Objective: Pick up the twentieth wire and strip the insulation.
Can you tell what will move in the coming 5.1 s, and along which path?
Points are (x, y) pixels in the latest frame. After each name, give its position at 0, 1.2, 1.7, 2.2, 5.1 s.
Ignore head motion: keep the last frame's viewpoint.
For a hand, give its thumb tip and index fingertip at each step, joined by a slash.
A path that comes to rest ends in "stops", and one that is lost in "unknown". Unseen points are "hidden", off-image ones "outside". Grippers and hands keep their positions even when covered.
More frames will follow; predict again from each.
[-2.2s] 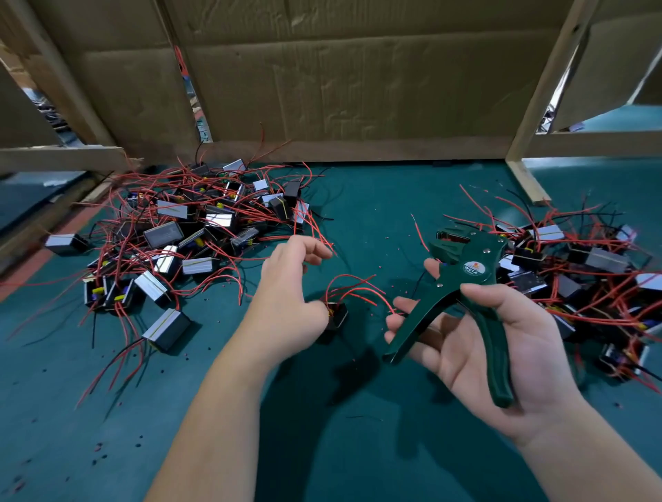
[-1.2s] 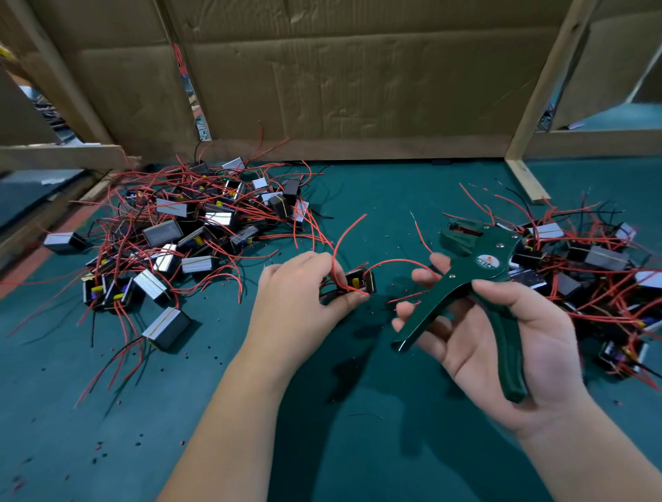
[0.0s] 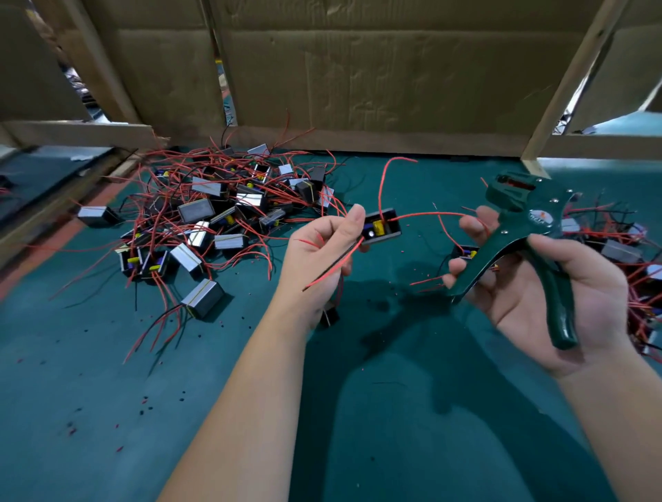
green wire stripper: (530, 226) (462, 258) (453, 257) (469, 260) (480, 277)
black module with red wires: (379, 226) (324, 216) (374, 317) (365, 321) hidden
left hand: (363, 209)/(366, 247) (351, 258)/(342, 191) (383, 237)/(366, 225) (348, 237)/(344, 237) (391, 223)/(403, 221)
right hand: (534, 242)/(474, 204) (475, 291)/(409, 239) (460, 289)/(397, 237) (463, 290)/(415, 235) (460, 324)/(422, 314)

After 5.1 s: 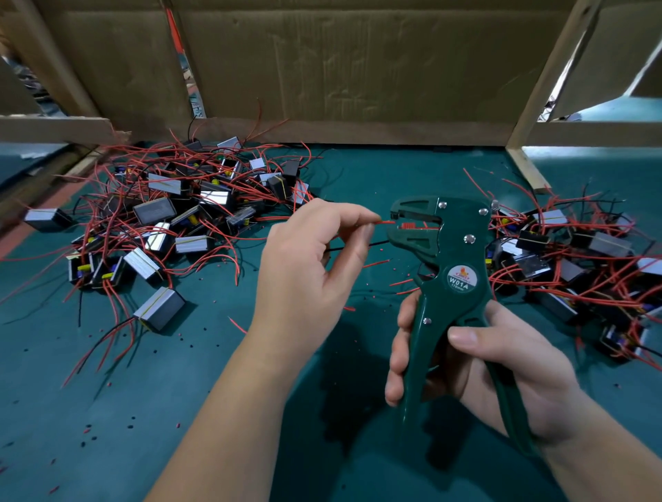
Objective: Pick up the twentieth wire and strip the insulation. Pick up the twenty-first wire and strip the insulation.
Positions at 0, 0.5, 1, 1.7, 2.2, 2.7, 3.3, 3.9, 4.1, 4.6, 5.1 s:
green wire stripper: (456, 282) (455, 287) (474, 267) (449, 284) (451, 288) (454, 282) (398, 284) (572, 231) (572, 233) (519, 241) (466, 257)
black module with red wires: (307, 309) (307, 309) (307, 309) (307, 309) (307, 309) (307, 309) (307, 309) (307, 309) (323, 301) (381, 273) (375, 295)
left hand: (360, 221)/(373, 218) (362, 221)/(376, 218) (367, 243)/(378, 232) (372, 227)/(375, 227) (366, 230)/(374, 232) (334, 216)/(359, 235) (328, 211)/(331, 235) (311, 260)/(321, 215) (328, 304)/(329, 258) (366, 267)/(384, 258) (379, 239)/(367, 221)
right hand: (434, 336)/(394, 323) (433, 331)/(400, 332) (477, 291)/(413, 300) (427, 325)/(373, 309) (447, 307)/(396, 334) (452, 310)/(390, 313) (375, 317)/(352, 308) (536, 237)/(502, 218) (530, 239)/(494, 219) (498, 248)/(441, 242) (458, 268)/(390, 264)

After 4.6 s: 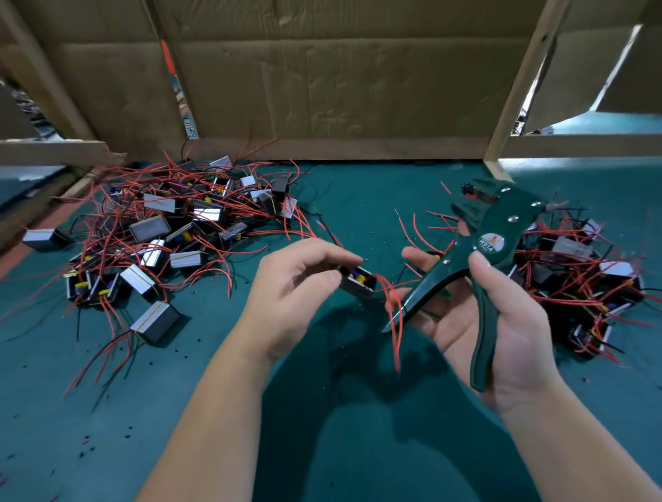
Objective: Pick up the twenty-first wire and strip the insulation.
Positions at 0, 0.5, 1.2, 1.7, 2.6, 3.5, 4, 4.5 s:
green wire stripper: (483, 248) (436, 264) (433, 266) (438, 263) (406, 286) (419, 287) (404, 292) (406, 293)
black module with red wires: (357, 281) (353, 301) (371, 325) (342, 314) hidden (328, 294) hidden hidden
left hand: (346, 276)/(364, 268) (358, 250)/(347, 233) (380, 279)/(378, 289) (349, 246)/(351, 259) (336, 237)/(342, 239) (335, 238)/(347, 258) (328, 239)/(340, 254) (336, 242)/(345, 261)
right hand: (463, 255)/(417, 251) (426, 274)/(371, 273) (419, 300)/(367, 269) (417, 302)/(375, 263) (396, 335)/(347, 305) (412, 281)/(382, 327) (410, 321)/(357, 326) (408, 297)/(364, 333)

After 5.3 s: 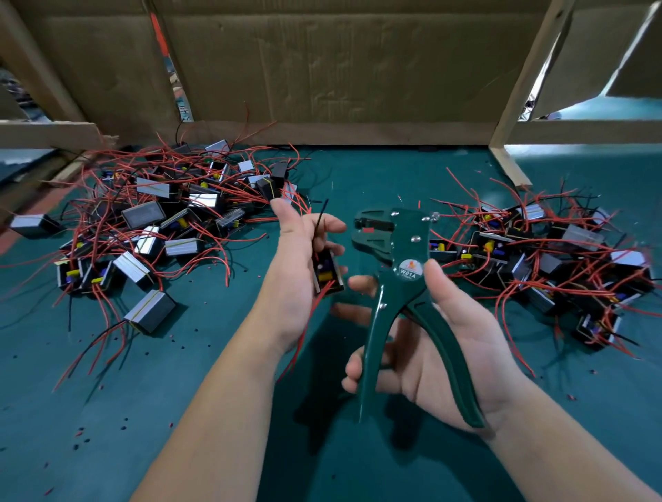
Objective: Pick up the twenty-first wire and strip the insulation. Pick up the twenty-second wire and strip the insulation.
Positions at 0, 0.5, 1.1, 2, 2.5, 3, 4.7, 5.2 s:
green wire stripper: (404, 275) (424, 257) (501, 234) (453, 251) (442, 258) (431, 264) hidden hidden
black module with red wires: (327, 271) (367, 240) hidden hidden hidden hidden hidden hidden
black module with red wires: hidden hidden hidden (385, 266) (376, 254) (367, 241) (310, 249) (306, 258)
left hand: (282, 201)/(349, 234) (270, 194)/(352, 223) (248, 252)/(257, 265) (350, 281)/(369, 275) (325, 220)/(341, 273) (337, 215)/(365, 210) (344, 218)/(345, 215) (344, 225)/(347, 220)
right hand: (417, 262)/(338, 287) (442, 265)/(358, 260) (493, 251)/(453, 214) (489, 247)/(391, 251) unknown

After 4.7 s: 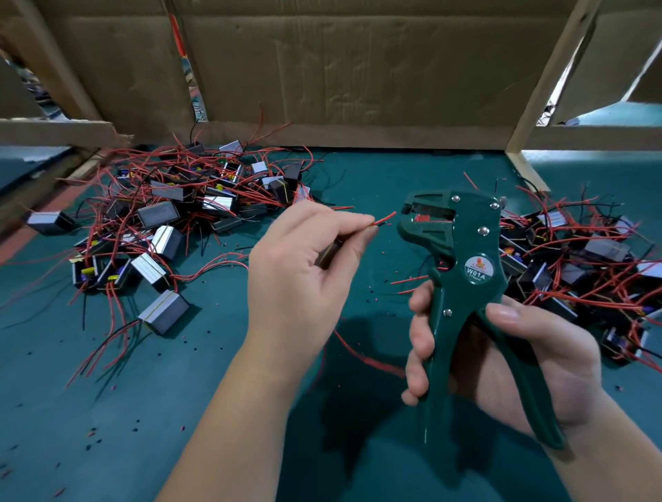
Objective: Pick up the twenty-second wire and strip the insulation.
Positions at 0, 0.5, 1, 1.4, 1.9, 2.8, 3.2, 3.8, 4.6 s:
green wire stripper: hidden hidden (461, 287) (460, 288) (448, 279) (444, 290) (443, 291) (466, 274) (578, 241)
black module with red wires: (328, 254) (323, 263) (331, 260) (336, 258) (315, 250) (325, 257) (326, 258) hidden hidden
left hand: (364, 223)/(365, 220) (363, 230)/(367, 225) (355, 229)/(368, 224) (360, 242)/(356, 237) (357, 231)/(363, 226) (359, 236)/(371, 235) (358, 235)/(372, 236) (353, 234)/(367, 222) (281, 268)/(293, 219)

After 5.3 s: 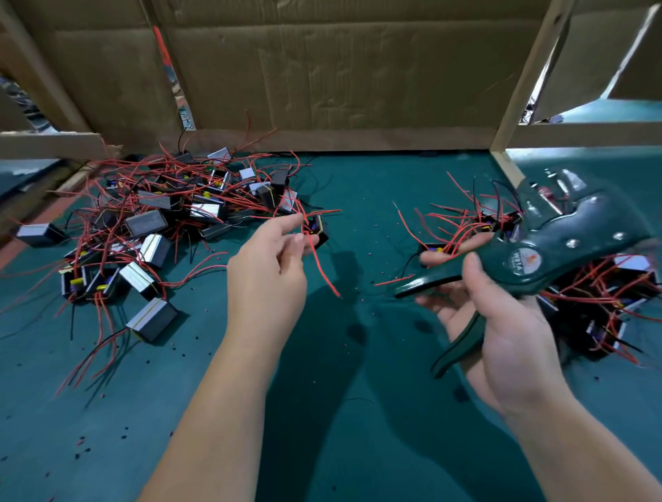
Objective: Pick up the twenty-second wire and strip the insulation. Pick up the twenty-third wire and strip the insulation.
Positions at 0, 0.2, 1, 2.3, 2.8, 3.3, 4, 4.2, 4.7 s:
green wire stripper: (522, 262) (520, 259) (437, 267) (416, 280) (422, 278) (427, 276) (416, 289) (419, 293) (423, 293)
black module with red wires: (313, 230) (321, 220) (318, 224) (363, 310) (364, 306) (336, 290) (317, 301) stops
left hand: (296, 234)/(306, 215) (298, 243)/(327, 221) (312, 234)/(341, 252) (353, 242)/(359, 246) (366, 242)/(366, 247) (337, 224)/(341, 234) (342, 229)/(351, 227) (348, 234)/(357, 235) (348, 235)/(359, 241)
right hand: (464, 270)/(455, 248) (465, 258)/(445, 245) (402, 300)/(380, 255) (427, 372)/(346, 293) (419, 350)/(346, 285) (386, 294)/(359, 286) (399, 330)/(358, 335) (400, 329)/(363, 344) (402, 333)/(364, 341)

